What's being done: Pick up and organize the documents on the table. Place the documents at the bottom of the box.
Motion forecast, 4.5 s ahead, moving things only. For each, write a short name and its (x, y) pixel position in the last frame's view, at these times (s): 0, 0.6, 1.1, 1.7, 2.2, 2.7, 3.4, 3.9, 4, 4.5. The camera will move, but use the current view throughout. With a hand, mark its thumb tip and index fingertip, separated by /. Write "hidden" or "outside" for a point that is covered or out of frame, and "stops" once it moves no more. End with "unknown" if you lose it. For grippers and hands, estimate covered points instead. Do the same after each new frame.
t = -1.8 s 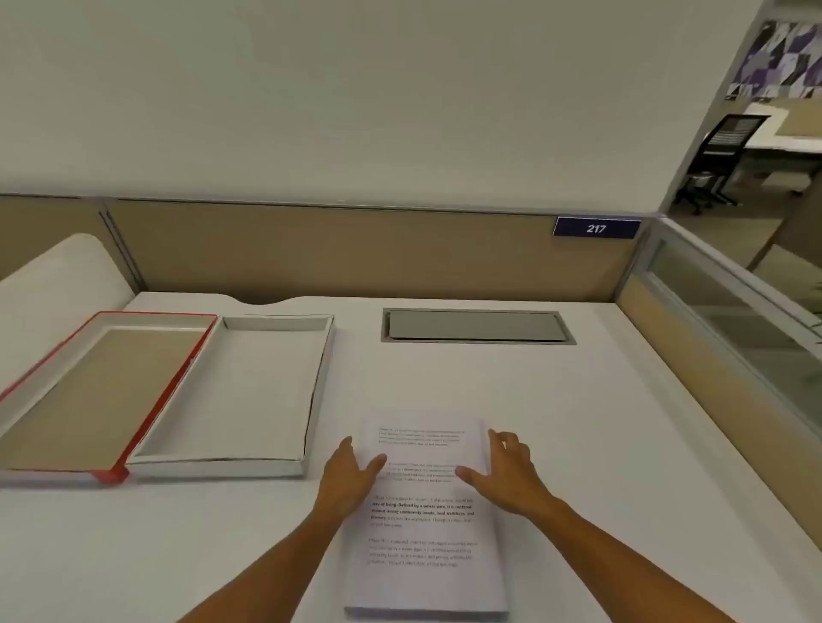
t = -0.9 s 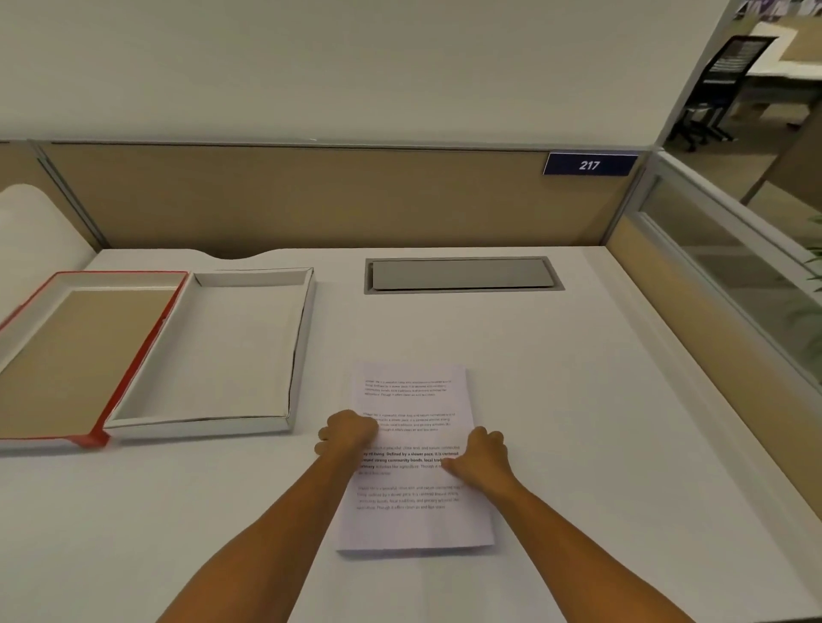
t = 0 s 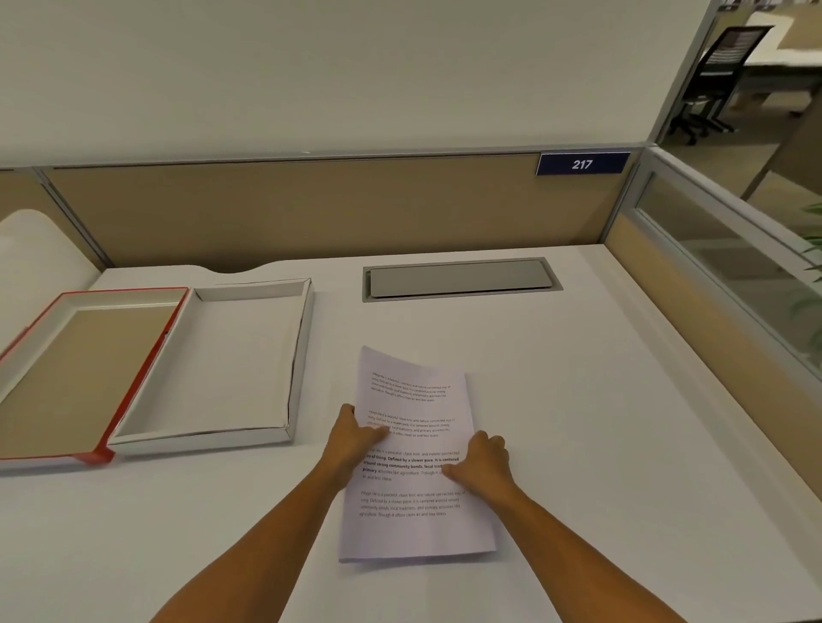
stack of printed white papers: (415, 455) (426, 458) (439, 431) (429, 435) (430, 427) (436, 424) (432, 433) (400, 470) (386, 473) (264, 401)
left hand: (387, 430)/(370, 416) (397, 434)/(387, 405) (394, 433)/(374, 403) (381, 431)/(365, 404) (381, 435)/(366, 409) (382, 439)/(368, 410) (369, 456)/(364, 434) (346, 474)/(345, 474) (328, 477)/(330, 477) (215, 399)/(214, 402)
right hand: (438, 466)/(470, 447) (465, 425)/(483, 404) (461, 432)/(461, 411) (468, 425)/(468, 398) (461, 428)/(458, 408) (461, 435)/(461, 413) (478, 451)/(475, 429) (448, 452)/(440, 457) (439, 457)/(424, 470) (322, 388)/(307, 397)

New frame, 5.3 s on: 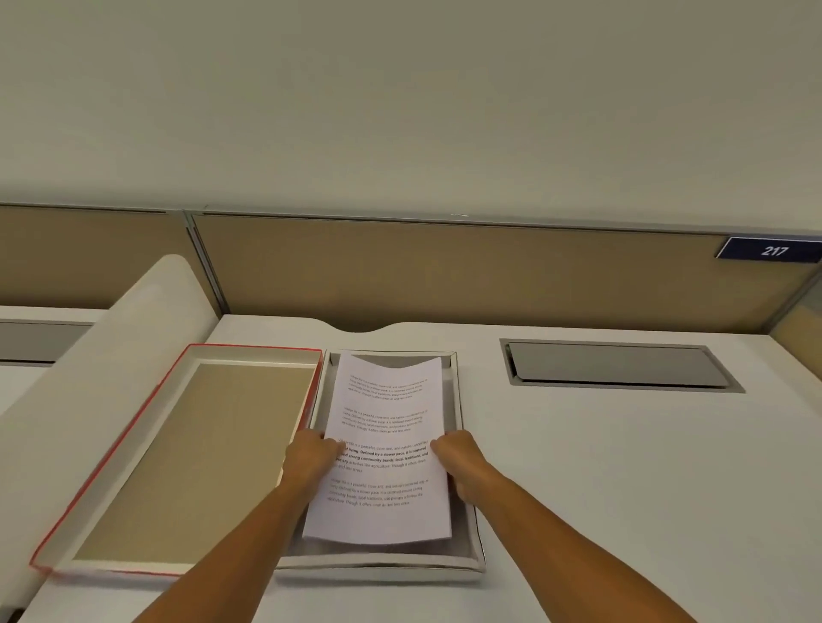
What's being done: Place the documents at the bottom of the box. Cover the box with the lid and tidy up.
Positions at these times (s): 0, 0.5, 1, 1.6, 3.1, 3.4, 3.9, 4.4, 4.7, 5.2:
stack of printed white papers: (384, 447) (383, 448) (384, 449) (387, 464) (387, 464) (387, 464) (387, 464) (387, 464) (387, 464) hidden
red-edged box lid: (203, 452) (203, 452) (203, 452) (203, 452) (213, 455) (202, 450) (229, 422) (353, 425) (363, 435) (380, 446)
left hand: (340, 445)/(340, 447) (342, 447)/(342, 455) (353, 450)/(333, 446) (355, 460)/(333, 445) (210, 559)/(155, 559) (212, 547)/(150, 543) (247, 543)/(179, 521) (330, 571)/(311, 529) (295, 528)/(292, 508) (305, 502)/(285, 494)
right hand: (434, 446)/(423, 449) (429, 452)/(421, 451) (416, 457)/(455, 434) (409, 458)/(457, 433) (323, 468)/(343, 428) (320, 468)/(340, 427) (302, 437)/(321, 408) (370, 413)/(392, 399) (419, 446)/(433, 427) (456, 476)/(481, 458)

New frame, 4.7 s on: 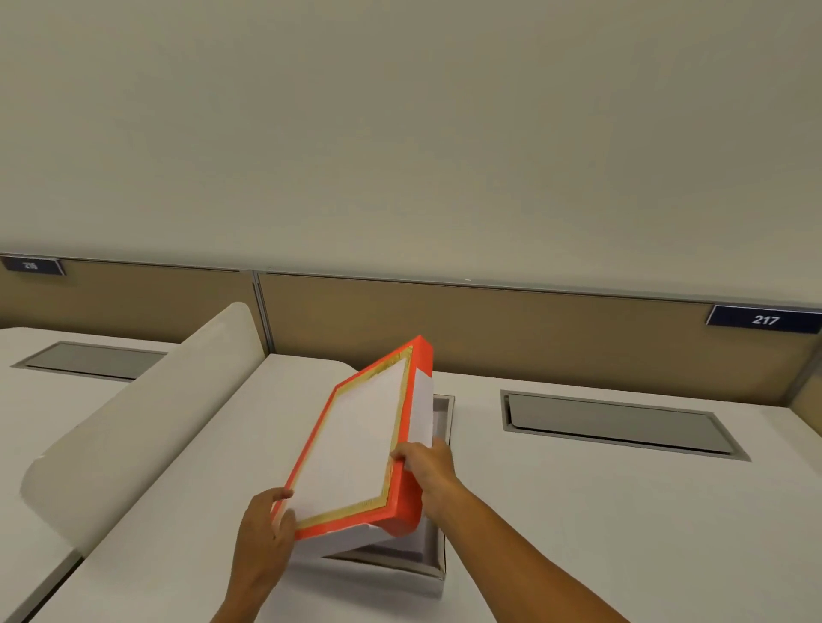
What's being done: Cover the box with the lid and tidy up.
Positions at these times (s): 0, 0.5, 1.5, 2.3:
red-edged box lid: (356, 447) (372, 463) (375, 470) (377, 473)
left hand: (289, 511)/(290, 495) (303, 499)/(289, 493) (352, 454)/(344, 424) (355, 458)/(348, 429)
right hand: (393, 452)/(410, 442) (428, 490)/(456, 482) (402, 469)/(432, 440) (402, 470)/(435, 443)

